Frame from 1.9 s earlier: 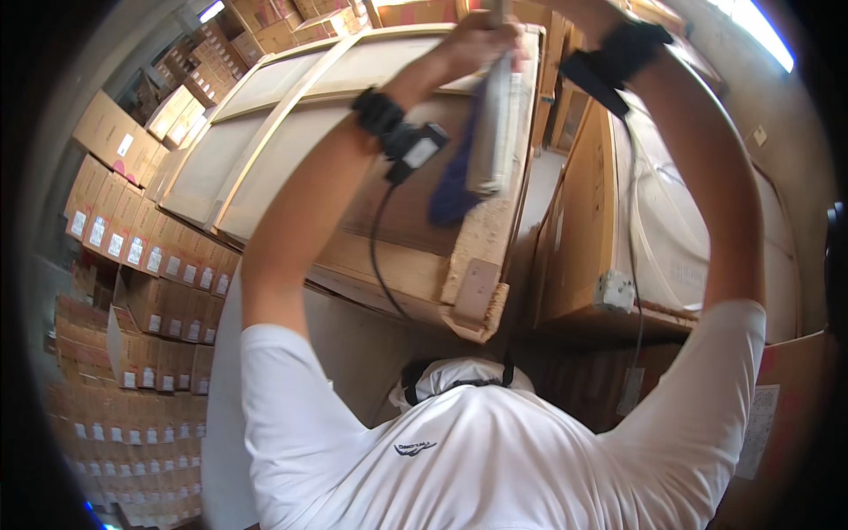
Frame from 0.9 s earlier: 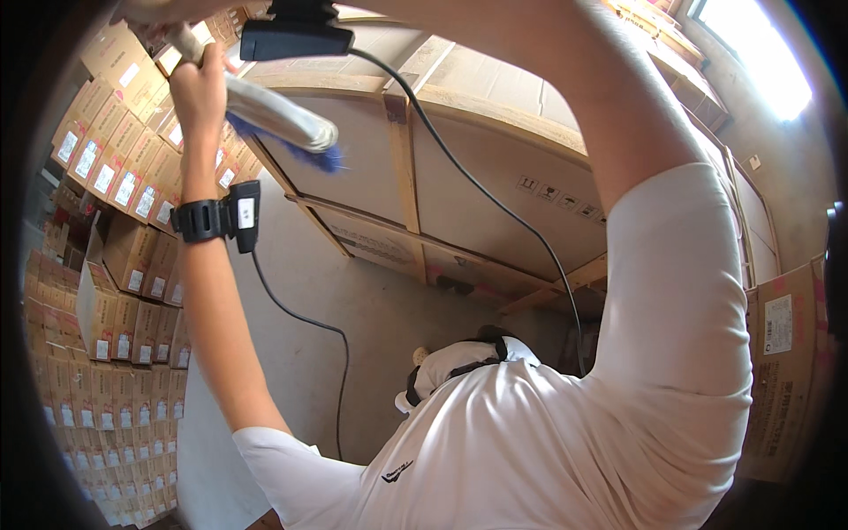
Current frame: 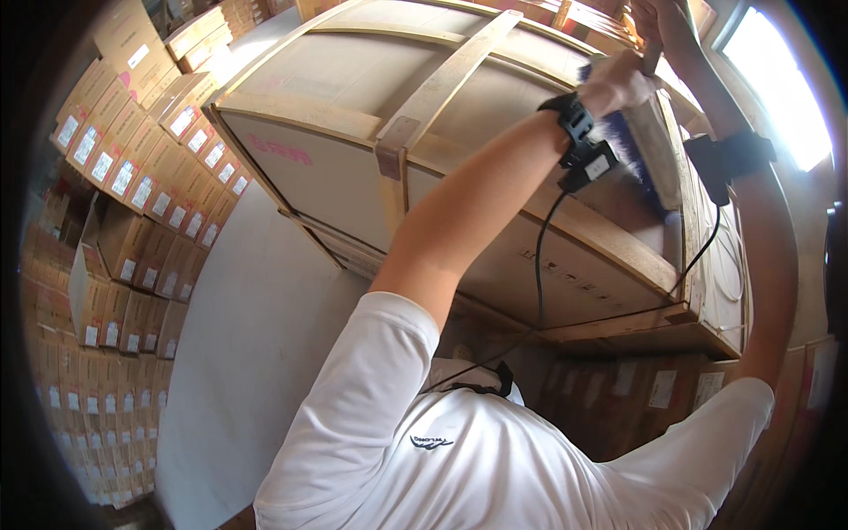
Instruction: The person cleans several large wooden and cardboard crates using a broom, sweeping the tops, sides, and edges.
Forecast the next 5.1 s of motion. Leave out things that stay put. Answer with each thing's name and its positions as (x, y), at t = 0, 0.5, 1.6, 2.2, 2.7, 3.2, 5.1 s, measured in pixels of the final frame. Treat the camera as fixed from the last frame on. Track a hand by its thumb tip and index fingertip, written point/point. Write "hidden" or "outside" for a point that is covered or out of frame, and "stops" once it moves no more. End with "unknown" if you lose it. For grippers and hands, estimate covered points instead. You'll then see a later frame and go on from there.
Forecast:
blue-bristled broom: (647, 132) (567, 90) (302, 130) (531, 216) (663, 296) (273, 204) (219, 275)
left hand: (654, 81)/(648, 83) (587, 12)/(586, 26) (287, 49)/(295, 70) (607, 104)/(578, 98) (746, 291)/(743, 254) (301, 122)/(302, 106) (262, 242)/(250, 233)
right hand: outside outside outside/(227, 2) outside (776, 167)/(770, 200) outside/(348, 9) (217, 192)/(245, 228)

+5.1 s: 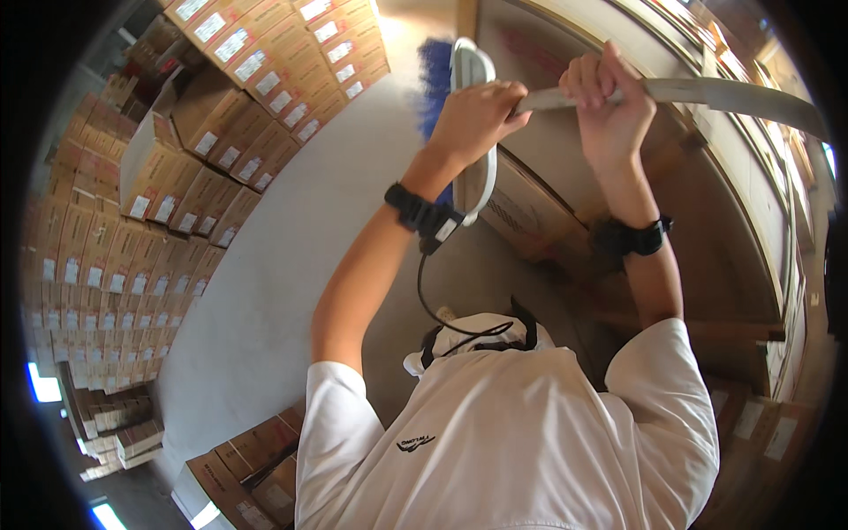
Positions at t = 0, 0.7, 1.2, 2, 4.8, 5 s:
blue-bristled broom: (477, 126) (402, 51) (368, 14) outside (716, 146) (745, 191)
left hand: (528, 113)/(518, 100) (432, 84)/(431, 71) (388, 38)/(389, 29) (454, 6)/(451, 2) (728, 156)/(734, 162) (755, 203)/(761, 208)
right hand: (615, 48)/(616, 92) (442, 24)/(445, 46) outside/(393, 8) outside (782, 158)/(773, 149) (794, 194)/(785, 188)

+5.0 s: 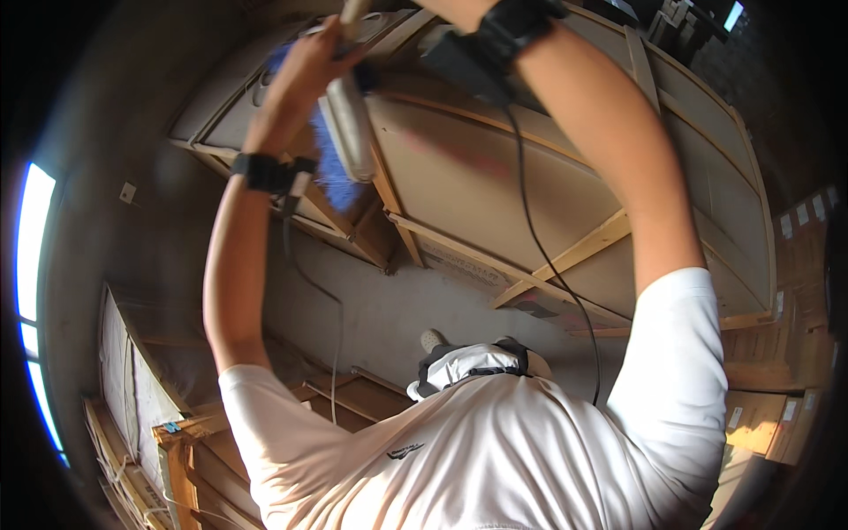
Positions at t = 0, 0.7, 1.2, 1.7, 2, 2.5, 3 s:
blue-bristled broom: (338, 113) (629, 122) (309, 87) (608, 114) (471, 106) (375, 59) (643, 62)
left hand: (360, 46)/(344, 34) (678, 79)/(665, 49) (324, 28)/(314, 15) (684, 68)/(667, 43) (487, 49)/(479, 34) outside (666, 28)/(650, 6)

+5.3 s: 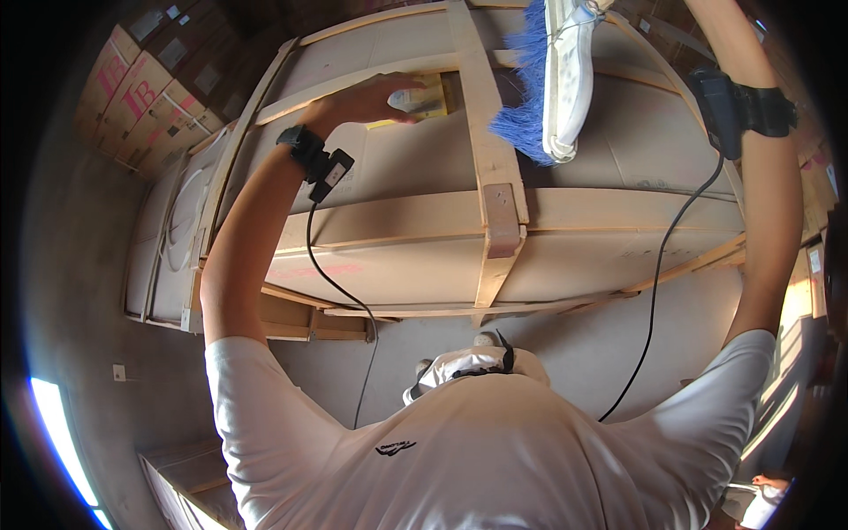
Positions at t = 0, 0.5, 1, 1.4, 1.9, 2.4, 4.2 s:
blue-bristled broom: hidden hidden (531, 69) (409, 80) (242, 117) (432, 51) (244, 152)
left hand: (410, 125)/(421, 87) (421, 123)/(436, 96) outside (375, 21)/(372, 26) (250, 23)/(232, 32) outside (218, 81)/(206, 99)

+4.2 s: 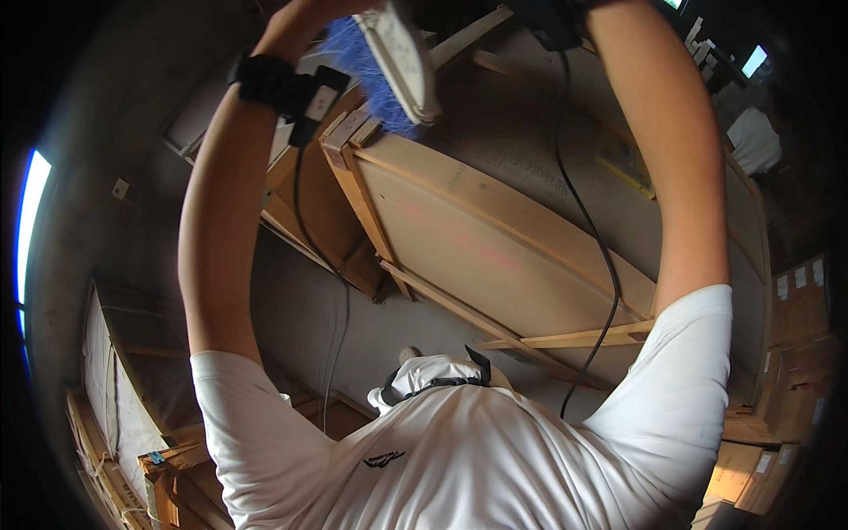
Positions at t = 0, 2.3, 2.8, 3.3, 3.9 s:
blue-bristled broom: (388, 64) (309, 68) (731, 203) (647, 227) (379, 149)
left hand: outside outside (804, 149)/(801, 156) (689, 141)/(677, 145) (383, 71)/(380, 75)

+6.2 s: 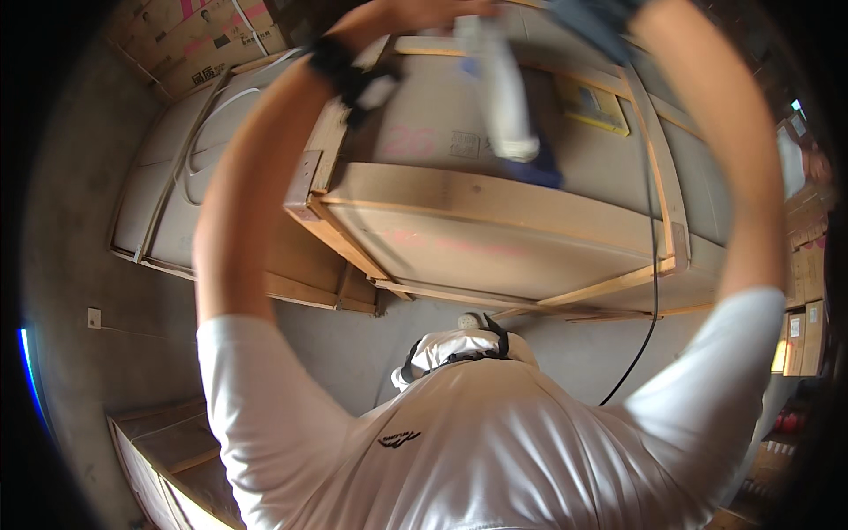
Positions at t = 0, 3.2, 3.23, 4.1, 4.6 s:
blue-bristled broom: (504, 93) (455, 82) (482, 84) (538, 135) (253, 177)
left hand: (486, 9)/(484, 19) (468, 8)/outside (507, 16)/(493, 7) (632, 234)/(627, 207) (360, 211)/(339, 202)

